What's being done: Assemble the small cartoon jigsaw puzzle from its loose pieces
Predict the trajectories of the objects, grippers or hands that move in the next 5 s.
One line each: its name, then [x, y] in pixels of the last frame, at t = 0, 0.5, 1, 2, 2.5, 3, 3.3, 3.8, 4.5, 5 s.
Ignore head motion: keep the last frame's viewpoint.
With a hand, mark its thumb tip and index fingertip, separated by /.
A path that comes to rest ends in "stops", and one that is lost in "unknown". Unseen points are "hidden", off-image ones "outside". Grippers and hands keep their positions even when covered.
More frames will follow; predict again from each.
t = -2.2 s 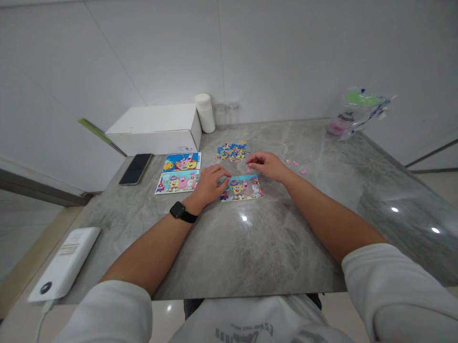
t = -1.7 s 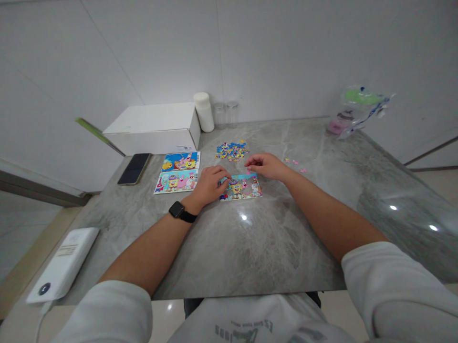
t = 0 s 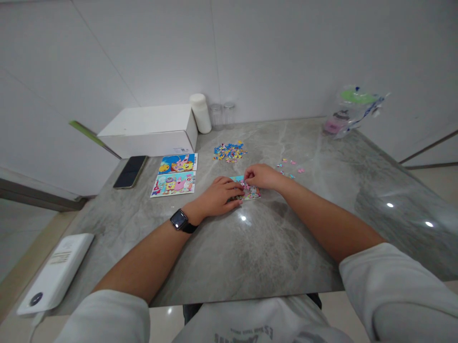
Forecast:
left hand: [242, 203]/[247, 197] [242, 204]/[247, 197] [244, 205]/[250, 194] [245, 202]/[250, 192] [246, 202]/[250, 191] [246, 202]/[251, 192] [246, 201]/[250, 193] [238, 186]/[242, 184] [240, 190]/[245, 185] [237, 184]/[243, 183]
right hand: [248, 182]/[245, 182] [248, 180]/[246, 181] [249, 179]/[247, 179] [248, 185]/[246, 186] [250, 182]/[248, 183] [250, 185]/[248, 186] [251, 184]/[248, 185] [250, 183]/[247, 185] [275, 143]/[274, 144] [279, 142]/[277, 143]

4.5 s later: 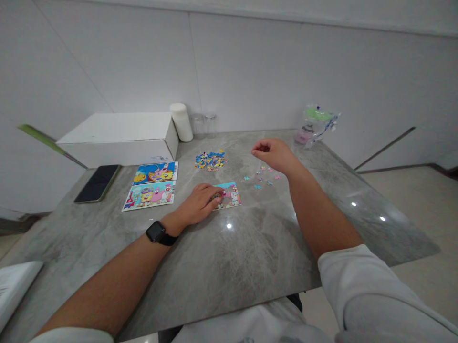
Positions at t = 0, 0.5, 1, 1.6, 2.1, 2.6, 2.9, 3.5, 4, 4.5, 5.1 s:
light blue jigsaw piece: [246, 178] [246, 178] [246, 178] [246, 178] [247, 178] [235, 180] [229, 185] [228, 186] stops
left hand: [221, 199]/[226, 193] [218, 193]/[224, 192] [210, 186]/[216, 181] [201, 180]/[207, 173] [200, 180]/[206, 174] [219, 197]/[222, 192] [223, 208]/[229, 198] stops
right hand: [253, 153]/[252, 154] [256, 152]/[254, 153] [264, 165]/[264, 166] [257, 174]/[254, 172] [250, 180]/[247, 178] [236, 182]/[234, 182] [233, 187]/[229, 187] [231, 188]/[228, 187] [230, 188]/[229, 188] [230, 187]/[229, 188] [230, 188]/[226, 185]

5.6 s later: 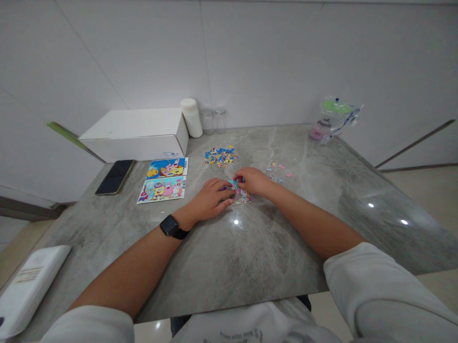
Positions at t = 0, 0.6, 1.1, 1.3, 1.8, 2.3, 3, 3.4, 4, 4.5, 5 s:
multicolored jigsaw piece: hidden hidden [270, 176] [270, 176] [272, 177] [264, 177] [227, 182] [225, 182] [226, 182] [225, 185] [220, 184]
left hand: [233, 202]/[238, 196] [225, 189]/[228, 190] [223, 187]/[226, 187] [223, 187]/[226, 187] [222, 187]/[226, 187] [217, 181]/[222, 181] [217, 179]/[217, 184] [222, 184]/[220, 186] [220, 183]/[220, 187] [220, 185]/[218, 188] [218, 181]/[216, 186]
right hand: [239, 184]/[234, 182] [264, 152]/[261, 149] [275, 169]/[272, 168] [275, 171]/[271, 169] [274, 180]/[275, 179] [268, 180]/[265, 178] [226, 187]/[227, 184] [224, 187]/[224, 184] [225, 184]/[226, 187] [224, 187]/[226, 190] [223, 190]/[221, 184]

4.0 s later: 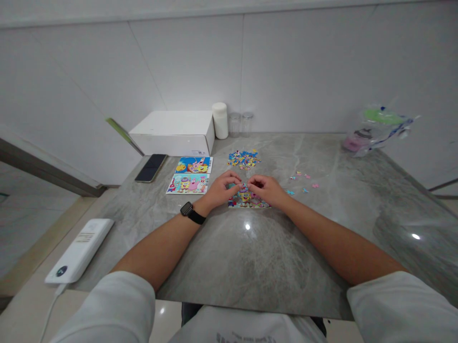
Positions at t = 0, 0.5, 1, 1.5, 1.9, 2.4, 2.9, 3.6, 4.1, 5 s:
multicolored jigsaw piece: [248, 185] [247, 187] [242, 186] [242, 185] [244, 185] [243, 186] [242, 186] [240, 187] [233, 189] [233, 196]
left hand: [243, 185]/[241, 189] [243, 187]/[240, 189] [241, 183]/[238, 187] [243, 185]/[241, 189] [240, 182]/[240, 188] [242, 187]/[240, 189] [242, 192]/[241, 194] [243, 193]/[241, 196] [229, 196]/[229, 193] [229, 202]/[230, 196]
right hand: [247, 187]/[247, 189] [245, 189]/[247, 192] [245, 192]/[243, 185] [247, 191]/[241, 187] [247, 189]/[242, 185] [246, 191]/[242, 187] [246, 190]/[242, 187] [246, 192]/[242, 190] [241, 195]/[238, 195] [236, 198]/[234, 198]

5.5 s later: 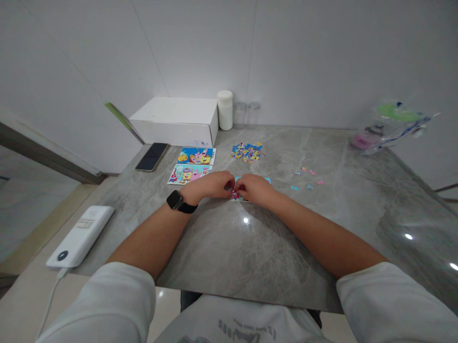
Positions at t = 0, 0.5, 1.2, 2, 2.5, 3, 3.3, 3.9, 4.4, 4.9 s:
blue patterned jigsaw piece: [310, 188] [310, 188] [310, 188] [310, 188] [310, 188] [310, 188] [308, 183] [287, 168] [254, 170] [248, 171]
left hand: [232, 196]/[233, 189] [233, 193]/[233, 189] [234, 189]/[232, 189] [233, 178]/[237, 181] [233, 176]/[238, 178] [234, 175]/[238, 178] [234, 175]/[238, 178] [233, 173]/[239, 173] [240, 175]/[241, 173] [246, 177]/[243, 180]
right hand: [239, 192]/[237, 192] [244, 192]/[236, 192] [244, 194]/[237, 196] [276, 161]/[272, 162] [308, 173]/[303, 171] [315, 185]/[308, 183] [310, 190]/[306, 187] [287, 169]/[287, 169] [251, 173]/[254, 170] [250, 172]/[247, 170]

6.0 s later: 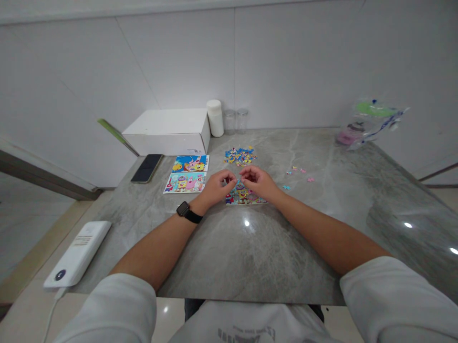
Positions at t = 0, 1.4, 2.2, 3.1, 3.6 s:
blue patterned jigsaw piece: [239, 178] [240, 180] [239, 179] [249, 183] [246, 184]
left hand: [236, 181]/[235, 184] [238, 182]/[236, 186] [238, 182]/[236, 185] [240, 192]/[244, 190] [241, 194]/[245, 193]
right hand: [240, 182]/[240, 175] [240, 179]/[241, 173] [241, 180]/[239, 174] [251, 183]/[247, 184] [249, 185]/[246, 187]

